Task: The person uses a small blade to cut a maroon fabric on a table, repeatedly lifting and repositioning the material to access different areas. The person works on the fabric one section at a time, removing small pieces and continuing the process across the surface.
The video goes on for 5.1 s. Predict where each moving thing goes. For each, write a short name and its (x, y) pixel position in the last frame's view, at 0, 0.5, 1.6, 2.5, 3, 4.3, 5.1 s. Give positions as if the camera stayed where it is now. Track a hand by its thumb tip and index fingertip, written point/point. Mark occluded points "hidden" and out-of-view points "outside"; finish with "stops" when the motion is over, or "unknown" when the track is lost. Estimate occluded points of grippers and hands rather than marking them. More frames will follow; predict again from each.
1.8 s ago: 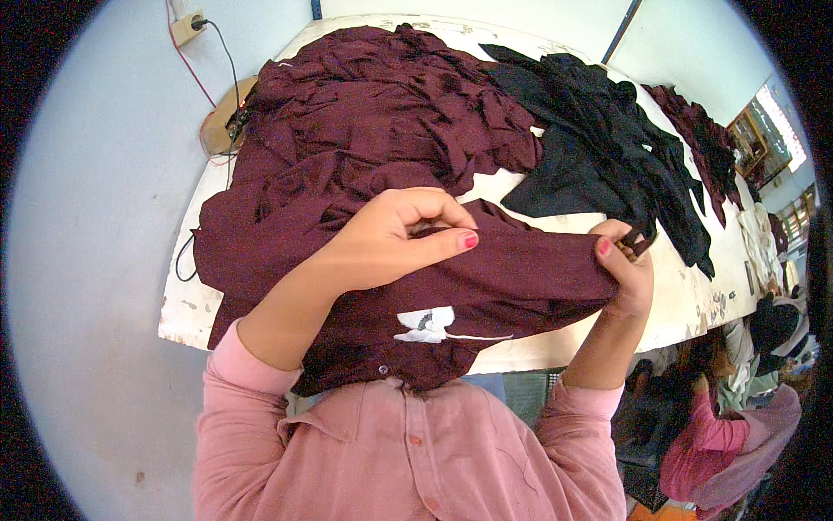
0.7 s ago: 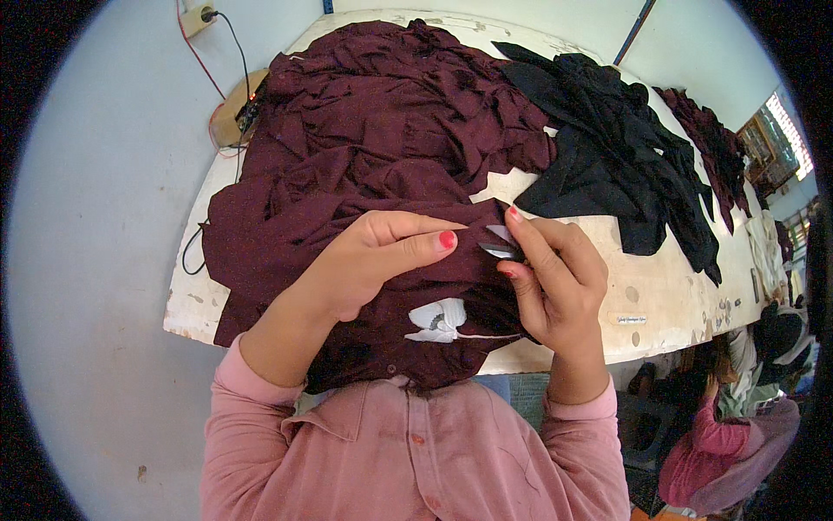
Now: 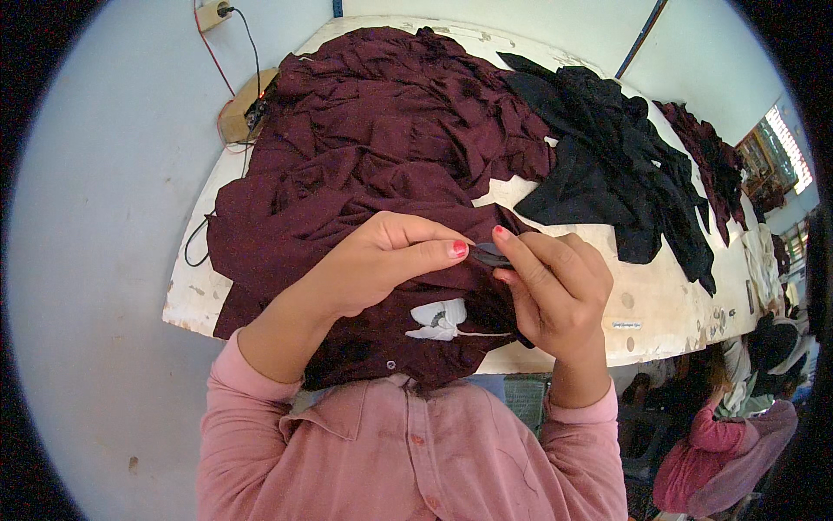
maroon shirt with white tags: (384, 289) (382, 291) (382, 285) (382, 289) (386, 285) (399, 297) (384, 286)
small thread snips: (495, 257) (495, 256) (511, 229) (490, 249) (489, 247) (567, 250) (538, 266)
left hand: (458, 250)/(477, 252) (459, 254)/(479, 251) (449, 250)/(467, 250) (451, 230)/(468, 238) (449, 234)/(470, 236) (446, 280)/(447, 260) (433, 257)/(444, 250)
right hand: (498, 272)/(499, 232) (501, 270)/(503, 232) (487, 247)/(494, 198) (489, 263)/(490, 218) (491, 257)/(493, 218) (537, 244)/(543, 225) (510, 287)/(504, 242)

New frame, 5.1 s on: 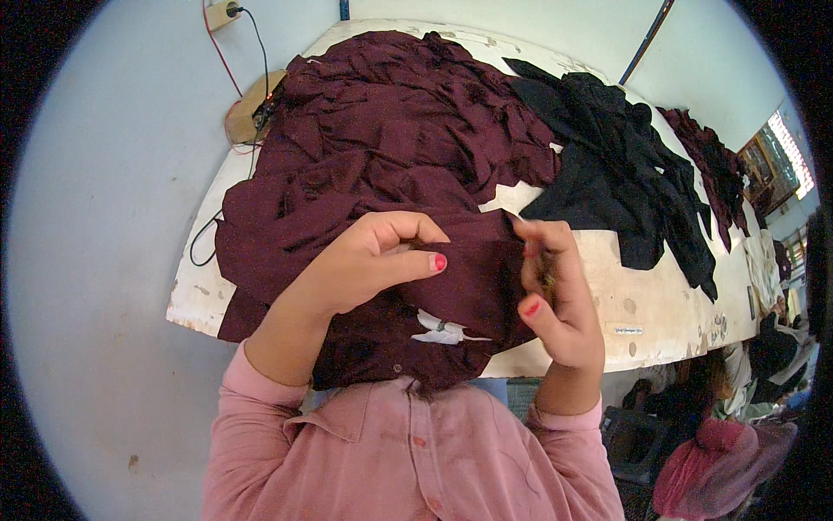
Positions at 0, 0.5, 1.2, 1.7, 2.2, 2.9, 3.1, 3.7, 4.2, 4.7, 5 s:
maroon shirt with white tags: (393, 289) (394, 295) (403, 285) (399, 269) (411, 277) stops
small thread snips: (545, 271) (490, 269) (525, 261) (630, 262) (645, 255) (498, 236) (495, 245) (487, 249) (529, 258) (506, 239) (495, 245)
left hand: (441, 261)/(452, 254) (450, 263)/(459, 264) (426, 250)/(426, 246) (282, 180)/(287, 180) (335, 191)/(334, 171) (442, 240)/(449, 240) (446, 238)/(460, 246) (450, 234)/(463, 242) (455, 244)/(466, 249) stops
right hand: (518, 291)/(512, 248) (488, 287)/(490, 242) (489, 287)/(480, 234) (591, 279)/(602, 263) (604, 258)/(611, 249) (486, 260)/(495, 197) (492, 261)/(496, 216) (494, 262)/(491, 223) (498, 259)/(501, 220) (503, 254)/(509, 210) (497, 258)/(497, 219)

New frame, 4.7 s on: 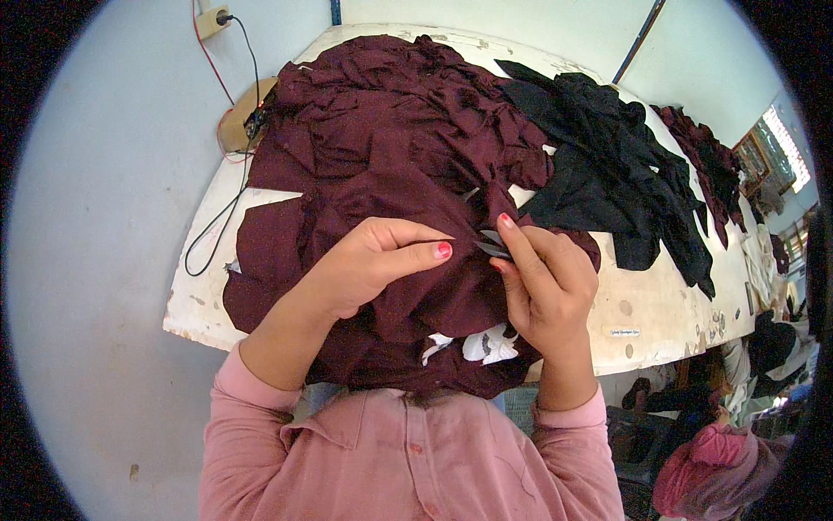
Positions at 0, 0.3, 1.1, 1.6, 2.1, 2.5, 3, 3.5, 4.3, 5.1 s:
small thread snips: (497, 246) (486, 253) (477, 260) (477, 262) (476, 264) (521, 257) (493, 257) (491, 255) (491, 256) (536, 264)
left hand: (444, 252)/(458, 252) (445, 255)/(459, 256) (446, 257)/(464, 261) (444, 251)/(458, 269) (448, 247)/(459, 272) (449, 245)/(465, 256) (449, 243)/(469, 252) (457, 241)/(473, 252) (456, 234)/(473, 245) (455, 239)/(467, 249)
right hand: (494, 262)/(499, 217) (488, 266)/(487, 227) (482, 273)/(479, 235) (486, 274)/(482, 238) (485, 278)/(481, 242) (499, 262)/(512, 213) (488, 274)/(497, 229) (491, 272)/(494, 232) (498, 267)/(495, 232) (504, 266)/(515, 221)

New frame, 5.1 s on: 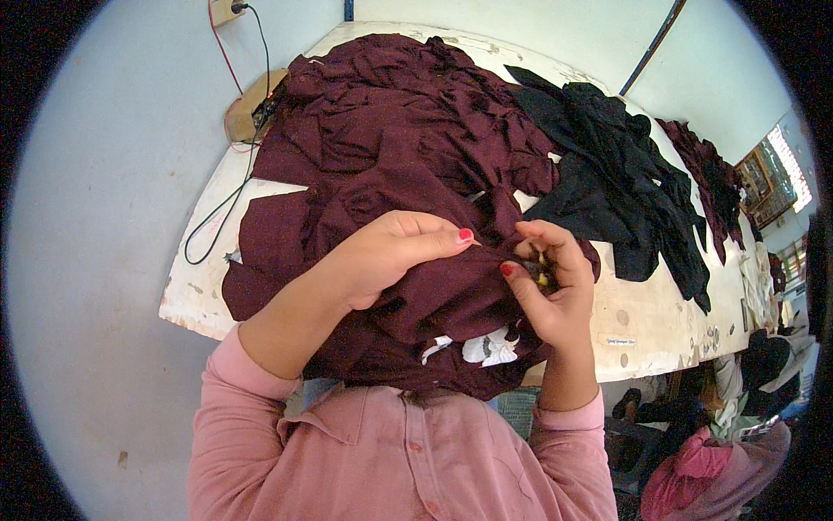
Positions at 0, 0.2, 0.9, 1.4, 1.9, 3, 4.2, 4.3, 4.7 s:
maroon shirt with white tags: (411, 281) (412, 282) (415, 283) (414, 281) (412, 281) (398, 282) (457, 297) (446, 298) (473, 196)
small thread snips: (539, 270) (535, 246) (501, 256) (497, 252) (527, 268) (617, 250) (599, 245) (621, 252) (686, 276)
left hand: (461, 240)/(472, 251) (460, 240)/(471, 250) (462, 242)/(479, 250) (464, 239)/(476, 250) (449, 242)/(455, 248) (193, 190)/(200, 193) (466, 290)/(465, 277) (463, 260)/(463, 217) (247, 64)/(259, 32)
right hand: (507, 270)/(520, 226) (511, 259)/(532, 206) (500, 272)/(507, 230) (507, 265)/(506, 233) (488, 281)/(495, 214) (590, 252)/(594, 242) (559, 241)/(564, 229) (572, 237)/(564, 225) (667, 252)/(668, 236)

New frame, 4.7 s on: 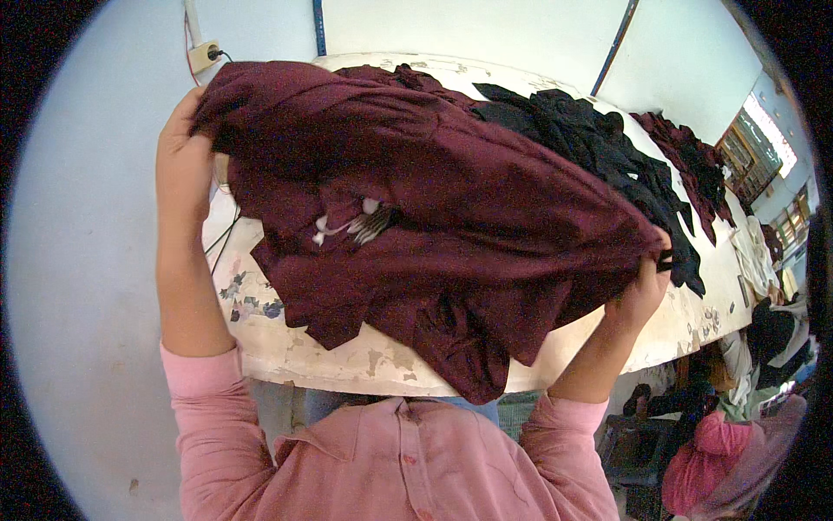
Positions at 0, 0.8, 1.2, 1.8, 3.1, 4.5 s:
maroon shirt with white tags: (429, 215) (384, 289) (383, 298) (369, 289) (408, 285) (414, 306)
small thread snips: (664, 260) (436, 272) (430, 283) (453, 284) (649, 290) hidden
left hand: (220, 114)/(228, 84) (364, 292)/(366, 246) (353, 292)/(351, 282) (200, 205)/(202, 192) (345, 351)/(323, 289) (424, 288)/(415, 253)
right hand: (641, 240)/(640, 224) (407, 288)/(428, 234) (407, 308)/(430, 252) (422, 288)/(438, 245) (667, 249)/(665, 242) (498, 262)/(524, 235)

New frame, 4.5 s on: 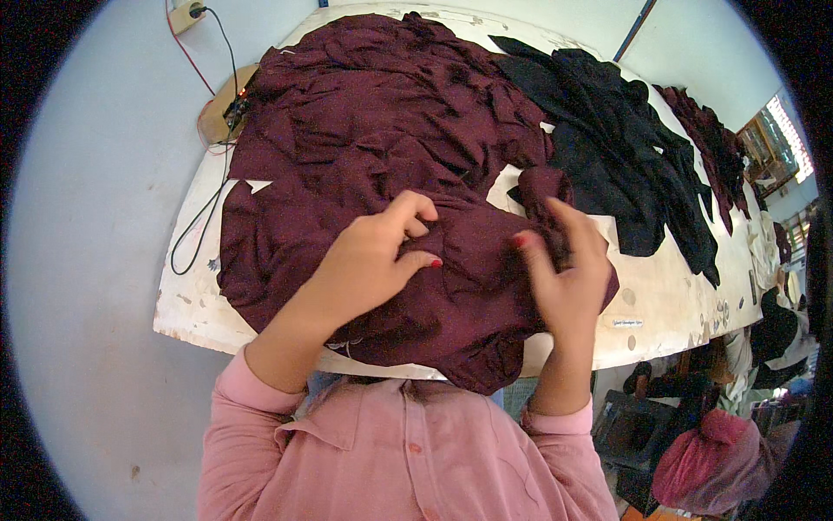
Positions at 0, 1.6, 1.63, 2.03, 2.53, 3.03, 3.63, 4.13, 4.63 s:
maroon shirt with white tags: (423, 280) (404, 291) (403, 292) (401, 288) (403, 289) (400, 281) (399, 293) (399, 278) (405, 281)
small thread snips: hidden (458, 265) (454, 265) (447, 256) (478, 300) (481, 321) (490, 315) (497, 269) (493, 276)
left hand: (436, 259)/(427, 219) (431, 231)/(429, 235) (431, 232)/(430, 236) (433, 220)/(432, 225) (429, 254)/(424, 226) (439, 216)/(429, 229) (432, 259)/(438, 235) (435, 274)/(436, 252) (436, 270)/(433, 255)
right hand: (522, 235)/(553, 206) (468, 281)/(467, 229) (466, 281)/(463, 232) (461, 271)/(457, 235) (427, 296)/(448, 274) (456, 304)/(466, 296) (457, 302)/(458, 285) (462, 266)/(463, 257) (458, 269)/(459, 263)

